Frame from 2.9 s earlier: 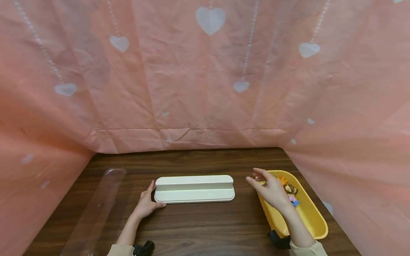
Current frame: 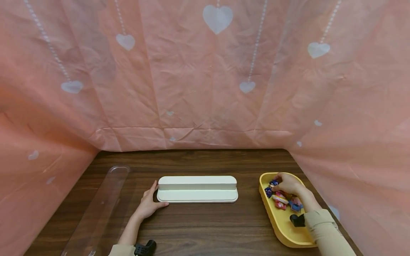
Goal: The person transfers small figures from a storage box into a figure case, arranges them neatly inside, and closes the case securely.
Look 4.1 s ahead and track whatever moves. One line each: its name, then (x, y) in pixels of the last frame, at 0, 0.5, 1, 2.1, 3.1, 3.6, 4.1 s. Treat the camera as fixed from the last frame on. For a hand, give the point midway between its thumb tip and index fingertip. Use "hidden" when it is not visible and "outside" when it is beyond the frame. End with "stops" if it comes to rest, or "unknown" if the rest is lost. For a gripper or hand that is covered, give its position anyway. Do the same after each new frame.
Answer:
dark blue big-headed figure: (272, 188) (271, 187) (272, 183) (273, 170) (259, 165) (249, 169) (233, 171)
right hand: (276, 186) (275, 185) (276, 181) (275, 166) (262, 162) (252, 164) (235, 168)

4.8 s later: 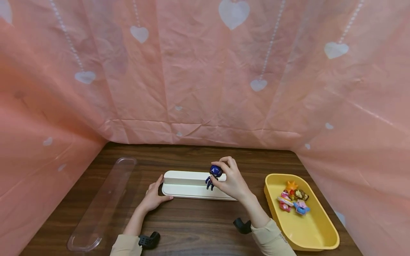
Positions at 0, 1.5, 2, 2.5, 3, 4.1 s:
dark blue big-headed figure: (214, 175) (184, 175) (178, 176) (175, 176) stops
right hand: (215, 171) (185, 171) (179, 173) (177, 173) (173, 174) (173, 175)

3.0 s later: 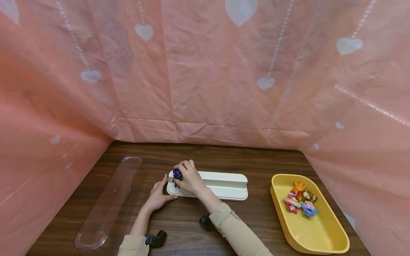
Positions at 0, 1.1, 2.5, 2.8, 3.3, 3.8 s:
right hand: (178, 174) (178, 174) (183, 170) (186, 167) (194, 165) (199, 162)

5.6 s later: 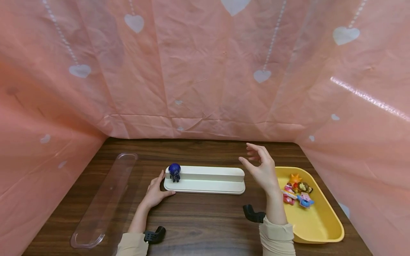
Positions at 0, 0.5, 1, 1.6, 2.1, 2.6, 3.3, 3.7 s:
right hand: (246, 152) (260, 153) (274, 151) (285, 152) (291, 156) (292, 165) (299, 174) (304, 180)

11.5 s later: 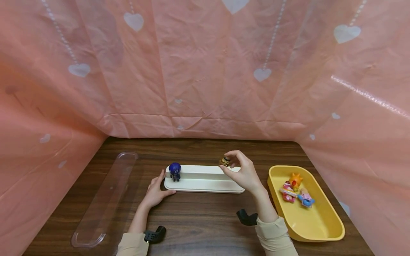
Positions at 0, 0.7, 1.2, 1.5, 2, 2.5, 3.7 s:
small brown and yellow figure: (225, 161) (213, 166) (203, 169) (197, 174) (192, 178) (187, 179) (187, 180)
right hand: (227, 162) (215, 167) (205, 171) (199, 175) (193, 179) (190, 180) (189, 181)

